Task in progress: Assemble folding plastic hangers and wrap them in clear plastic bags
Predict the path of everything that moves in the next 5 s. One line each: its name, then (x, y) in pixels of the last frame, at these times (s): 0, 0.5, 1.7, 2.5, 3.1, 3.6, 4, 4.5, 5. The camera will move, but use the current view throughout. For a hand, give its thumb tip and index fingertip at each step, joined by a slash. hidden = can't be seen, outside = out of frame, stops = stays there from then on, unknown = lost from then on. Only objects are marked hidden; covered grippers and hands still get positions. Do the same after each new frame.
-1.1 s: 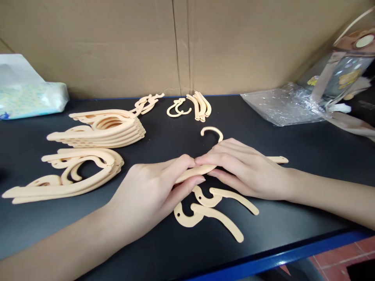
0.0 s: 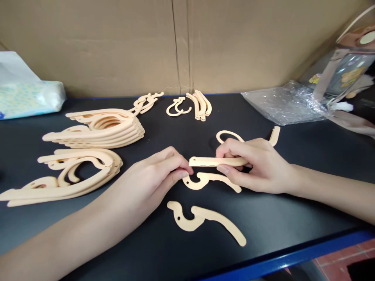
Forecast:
peach notched hanger arm piece: (210, 176) (203, 170) (195, 165) (174, 169) (176, 160) (171, 158) (163, 167) (172, 169) (176, 185)
left hand: (189, 167)/(186, 180) (181, 157)/(169, 175) (182, 153)/(179, 164) (195, 165)/(175, 183) (188, 159)/(183, 175) (182, 159)/(175, 154) (192, 166)/(167, 171) (183, 168)/(169, 189) (196, 183)/(173, 189)
right hand: (219, 167)/(224, 168) (219, 164)/(224, 166) (216, 165)/(217, 164) (220, 159)/(215, 158) (218, 166)/(215, 170) (215, 175)/(215, 172) (215, 171)/(215, 170) (215, 170)/(216, 171) (214, 178)/(215, 174)

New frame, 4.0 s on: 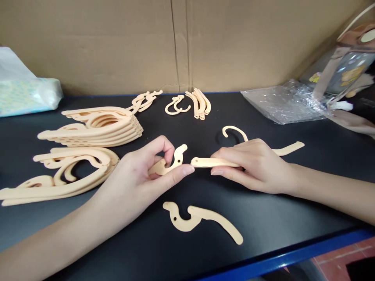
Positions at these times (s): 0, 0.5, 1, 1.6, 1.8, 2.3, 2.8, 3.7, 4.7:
peach plastic hanger body with hook: (243, 161) (243, 161) (241, 164) (241, 164) (241, 165) (240, 168) stops
peach notched hanger arm piece: (161, 165) (171, 168) (174, 184) (176, 184) (180, 188) (181, 186) (180, 184) (180, 186) (186, 192)
left hand: (191, 165)/(165, 170) (181, 167)/(167, 188) (195, 182)/(171, 188) (201, 196)/(174, 197) (197, 190)/(177, 197) (199, 188)/(177, 196) (201, 187)/(175, 195) (202, 194)/(173, 194) (199, 193)/(180, 201)
right hand: (214, 170)/(214, 169) (214, 169)/(215, 170) (213, 177)/(214, 173) (212, 177)/(212, 173) (212, 180)/(212, 174) (212, 187)/(211, 180) (213, 188)/(213, 181) (214, 191)/(214, 181) (211, 196)/(213, 185)

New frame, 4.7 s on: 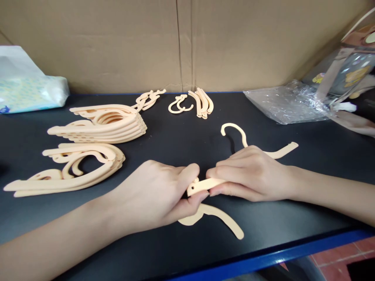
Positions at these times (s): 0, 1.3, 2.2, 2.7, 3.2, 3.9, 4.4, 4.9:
peach plastic hanger body with hook: (243, 166) (247, 166) (243, 171) (238, 157) (238, 151) (236, 153) (235, 161) (224, 154)
peach notched hanger arm piece: (189, 187) (184, 183) (180, 185) (167, 157) (192, 154) (202, 150) (197, 168) hidden
left hand: (201, 188)/(183, 196) (204, 188)/(179, 193) (204, 188)/(185, 185) (180, 183)/(196, 192) (185, 165)/(204, 169) (194, 175)/(211, 168) (194, 175)/(208, 172) (172, 160)/(195, 160)
right hand: (213, 192)/(215, 182) (214, 185)/(215, 179) (214, 187)/(214, 178) (221, 183)/(215, 158) (214, 176)/(208, 138) (212, 174)/(204, 141) (214, 184)/(209, 156) (219, 144)/(231, 150)

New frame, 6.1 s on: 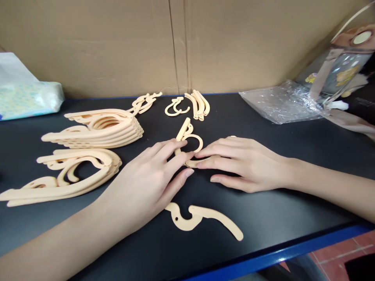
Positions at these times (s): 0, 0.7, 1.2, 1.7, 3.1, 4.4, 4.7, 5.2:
peach plastic hanger body with hook: (179, 156) (177, 159) (173, 164) (164, 161) (147, 159) stops
peach notched hanger arm piece: (187, 130) (182, 131) (181, 134) (178, 135) (176, 135) (176, 133) (171, 128) (168, 127)
peach notched hanger arm piece: (203, 213) (197, 228) (208, 184) (215, 162) (213, 159) stops
left hand: (189, 169)/(191, 154) (182, 161)/(179, 157) (175, 159)/(172, 163) (190, 168)/(195, 162) (191, 170)/(191, 170) (192, 167)/(201, 159) stops
right hand: (213, 178)/(196, 166) (220, 278)/(184, 238) (211, 187)/(206, 190) (212, 167)/(213, 168) (214, 164)/(198, 158) (213, 163)/(200, 162) (213, 160)/(203, 163) (214, 164)/(204, 168)

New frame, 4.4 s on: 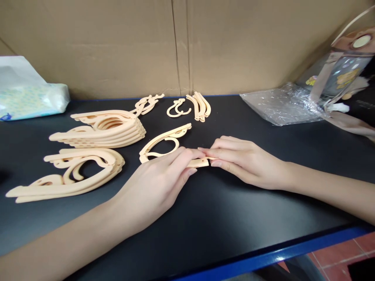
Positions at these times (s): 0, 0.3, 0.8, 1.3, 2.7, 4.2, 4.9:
peach plastic hanger body with hook: (149, 158) (148, 157) (149, 157) (149, 156) (148, 157) (160, 165) (164, 177)
peach notched hanger arm piece: (178, 133) (173, 129) (170, 128) (167, 125) (164, 124) (165, 129) (168, 131)
peach notched hanger arm piece: (215, 158) (214, 157) (215, 159) (215, 159) hidden (223, 161) (209, 151)
left hand: (193, 167)/(202, 159) (194, 167)/(205, 157) (193, 169)/(205, 158) (194, 169)/(205, 160) (195, 166)/(205, 163) (187, 161)/(191, 152) (176, 154)/(180, 145)
right hand: (213, 163)/(201, 162) (214, 160)/(204, 163) (214, 165)/(204, 168) (214, 164)/(204, 166) (210, 167)/(207, 168) (211, 171)/(211, 164) (220, 163)/(212, 171)

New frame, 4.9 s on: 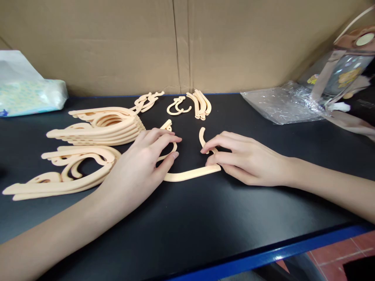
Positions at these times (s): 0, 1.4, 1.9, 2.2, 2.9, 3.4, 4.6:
peach plastic hanger body with hook: (164, 175) (170, 167) (179, 175) (195, 188) (218, 193) (228, 191) (222, 165)
peach notched hanger arm piece: (168, 129) hidden hidden hidden hidden (192, 176) (183, 177)
peach notched hanger arm piece: (210, 149) (205, 159) (213, 154) (213, 156) (208, 158) (204, 159) (197, 153)
left hand: (176, 151)/(180, 143) (158, 149)/(174, 139) (157, 156)/(182, 145) (170, 163)/(198, 155) (186, 179)/(207, 166) (205, 198)/(210, 159) (206, 192)/(199, 146)
right hand: (221, 161)/(212, 169) (226, 166)/(205, 164) (224, 155)/(206, 157) (221, 153)/(204, 158) (216, 153)/(204, 152) (215, 158)/(206, 155) (212, 158)/(196, 148)

